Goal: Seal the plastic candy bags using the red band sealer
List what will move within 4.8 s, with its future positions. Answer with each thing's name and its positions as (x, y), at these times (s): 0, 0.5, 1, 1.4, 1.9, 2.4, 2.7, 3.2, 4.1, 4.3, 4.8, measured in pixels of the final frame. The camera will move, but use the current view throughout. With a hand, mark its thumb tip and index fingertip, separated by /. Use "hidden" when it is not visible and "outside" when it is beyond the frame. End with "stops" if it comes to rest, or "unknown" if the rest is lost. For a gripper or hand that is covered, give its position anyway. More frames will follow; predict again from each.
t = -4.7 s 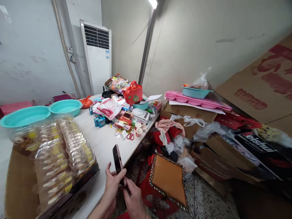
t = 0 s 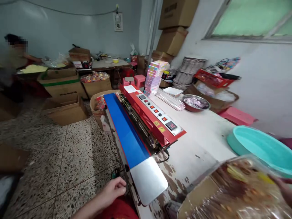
clear candy bag with red fries print: hidden (207, 189) (149, 186) (151, 178) (147, 159) (132, 129) (129, 118) (129, 118) hidden hidden hidden
clear candy bag with red fries print: hidden hidden (245, 172) (245, 172) (245, 172) (254, 174) (269, 174) (186, 200) (152, 186) (149, 182) (145, 160)
left hand: (127, 189)/(126, 187) (142, 169)/(141, 160) (157, 156)/(153, 156) (160, 151)/(156, 152) (149, 145)/(147, 143) (139, 137)/(134, 133) (142, 156)/(140, 152) (199, 172)/(191, 156) (163, 155)/(158, 156) (161, 151)/(157, 154) (151, 145)/(148, 143)

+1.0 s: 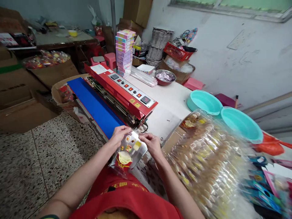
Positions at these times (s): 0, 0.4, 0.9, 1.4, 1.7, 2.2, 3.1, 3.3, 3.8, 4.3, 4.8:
clear candy bag with red fries print: (127, 153) (129, 147) (125, 134) (106, 112) (100, 101) (100, 101) hidden hidden hidden hidden hidden
clear candy bag with red fries print: (192, 122) (192, 122) (192, 122) (197, 121) (203, 117) (154, 151) (132, 152) (129, 151) (125, 135) (111, 115) (98, 95)
left hand: (133, 129)/(131, 130) (137, 124)/(134, 126) (128, 122)/(126, 121) (116, 118)/(111, 115) (121, 133)/(119, 131) (163, 129)/(158, 120) (139, 126)/(136, 129) (138, 123)/(135, 127) (129, 121)/(127, 121) unknown
right hand: (139, 136)/(141, 139) (141, 132)/(146, 135) (140, 123)/(145, 126) (208, 121)/(211, 118) (213, 117)/(214, 119) (177, 136)/(176, 137) (144, 134)/(146, 136) (143, 132)/(146, 134) (142, 123)/(146, 126) (209, 119)/(213, 116) (210, 118)/(211, 119)

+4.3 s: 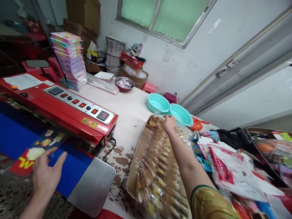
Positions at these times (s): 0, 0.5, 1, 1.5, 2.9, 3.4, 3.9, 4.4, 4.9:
clear candy bag with red fries print: (43, 155) (7, 131) (7, 131) hidden hidden hidden hidden hidden hidden
clear candy bag with red fries print: (156, 122) (156, 122) (137, 149) (92, 175) (56, 166) (3, 145) hidden hidden hidden
clear candy bag with red fries print: hidden hidden hidden hidden hidden (142, 198) (153, 200) outside (94, 213)
right hand: (162, 120)/(164, 116) (162, 119)/(163, 119) (148, 144)/(147, 144) (110, 166)/(116, 164) (103, 152)/(109, 152) outside/(179, 218) outside outside (120, 168)/(125, 162)

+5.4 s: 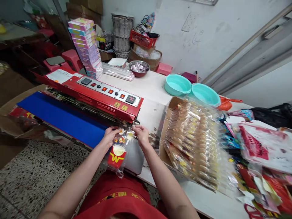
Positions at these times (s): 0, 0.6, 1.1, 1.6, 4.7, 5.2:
clear candy bag with red fries print: (119, 151) (98, 129) (98, 129) (98, 129) hidden hidden
clear candy bag with red fries print: (177, 158) (178, 157) (187, 157) (150, 156) hidden hidden
clear candy bag with red fries print: hidden hidden hidden hidden (210, 135) (201, 139)
left hand: (123, 128)/(119, 128) (161, 155)/(170, 153) (198, 154)/(192, 147) (162, 138)/(154, 126) (195, 92)/(192, 95) unknown
right hand: (133, 126)/(136, 126) (191, 172)/(193, 166) (215, 170)/(218, 167) (171, 133)/(170, 134) (178, 145)/(194, 141) (180, 145)/(199, 142)

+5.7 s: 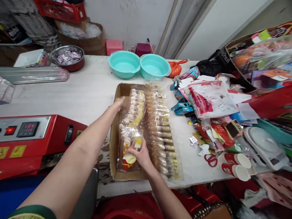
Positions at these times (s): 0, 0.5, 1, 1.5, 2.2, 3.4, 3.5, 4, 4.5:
clear candy bag with red fries print: (130, 149) outside hidden hidden outside hidden hidden hidden hidden
clear candy bag with red fries print: hidden hidden hidden (78, 187) (78, 187) outside outside outside outside
clear candy bag with red fries print: hidden hidden hidden hidden hidden (68, 190) (68, 190) (68, 190) (52, 200)
left hand: (126, 94)/(125, 95) (118, 153)/(117, 152) outside/(46, 218) (38, 194)/(43, 188) (6, 186)/(2, 187) (42, 190)/(50, 186) (43, 185)/(50, 180) outside (56, 198)/(59, 187)
right hand: (127, 150)/(137, 135) (124, 158)/(135, 139) outside (44, 204)/(63, 184) (54, 178)/(69, 160) (53, 201)/(65, 185) (52, 191)/(68, 174) (78, 168)/(89, 149) (106, 174)/(114, 172)

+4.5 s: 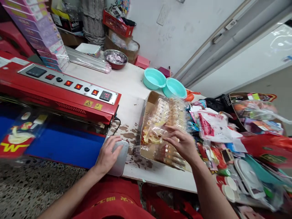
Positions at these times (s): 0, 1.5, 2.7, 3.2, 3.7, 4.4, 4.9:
clear candy bag with red fries print: (152, 132) (70, 144) outside hidden hidden hidden hidden
clear candy bag with red fries print: hidden (148, 135) (103, 173) (77, 153) (19, 143) (19, 143) hidden
clear candy bag with red fries print: hidden hidden (149, 131) (149, 131) (154, 129) (107, 171) (87, 155)
left hand: (121, 144)/(122, 139) (69, 128)/(57, 124) (109, 134)/(106, 134) (75, 130)/(70, 130) (110, 142)/(110, 139) (112, 131)/(112, 135) (86, 132)/(82, 131)
right hand: (164, 136)/(166, 138) (143, 129)/(151, 120) (116, 139)/(119, 135) (123, 127)/(131, 121) (161, 126)/(164, 128) (119, 141)/(122, 138) (110, 125)/(115, 124)

